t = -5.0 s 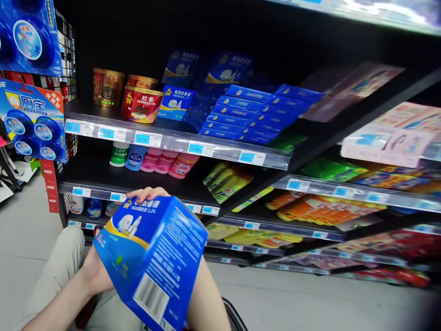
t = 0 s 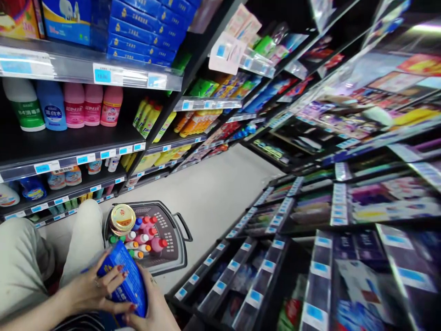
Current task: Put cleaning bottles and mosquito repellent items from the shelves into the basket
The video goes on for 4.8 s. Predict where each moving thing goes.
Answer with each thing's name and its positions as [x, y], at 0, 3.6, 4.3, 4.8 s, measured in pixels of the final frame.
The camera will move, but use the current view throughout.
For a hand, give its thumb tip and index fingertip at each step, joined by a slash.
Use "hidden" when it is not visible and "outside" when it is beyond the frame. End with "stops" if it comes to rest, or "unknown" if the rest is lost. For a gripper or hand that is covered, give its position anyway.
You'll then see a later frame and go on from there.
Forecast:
blue mosquito repellent liquid box: [67, 20] [55, 15] [73, 1] [46, 187]

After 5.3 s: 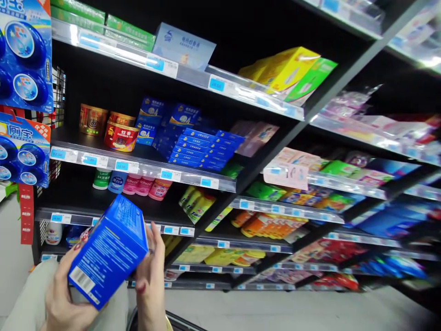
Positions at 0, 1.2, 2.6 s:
blue mosquito repellent liquid box: [109, 251] [121, 242] [109, 241]
left hand: [101, 278]/[77, 247] [92, 258]/[89, 224] [97, 225]/[98, 220]
right hand: [139, 275]/[151, 224] [152, 254]/[143, 230] [128, 227]/[121, 229]

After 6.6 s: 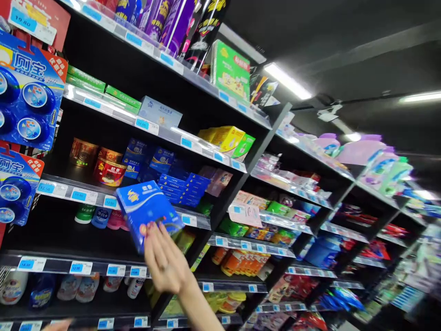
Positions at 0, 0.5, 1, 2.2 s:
flat blue mosquito coil box: [148, 213] [82, 314] [80, 330] [94, 295]
right hand: [147, 247]/[137, 237] outside/[110, 326] outside [119, 314]/[114, 303]

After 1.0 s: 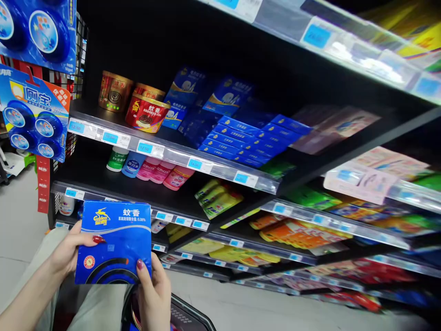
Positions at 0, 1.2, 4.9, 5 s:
flat blue mosquito coil box: [114, 243] [126, 223] hidden hidden
flat blue mosquito coil box: [239, 126] [239, 126] [193, 188] [152, 217]
left hand: [102, 238]/[101, 220] [108, 233]/[106, 210] unknown
right hand: [139, 259]/[134, 249] [149, 241]/[144, 233] [224, 209]/[229, 199] [182, 241]/[187, 228]

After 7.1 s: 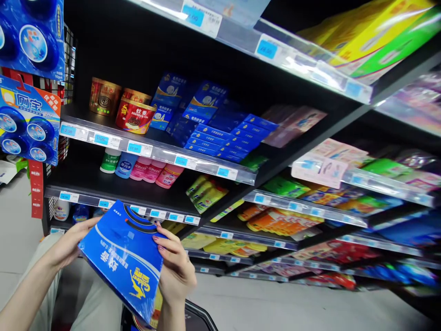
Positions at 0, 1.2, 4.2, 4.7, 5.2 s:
left hand: [100, 229]/[110, 214] [77, 272]/[105, 257] unknown
right hand: [153, 251]/[158, 252] [148, 224]/[138, 218] [191, 123]/[200, 122] [219, 109]/[216, 106] [145, 240]/[136, 245]

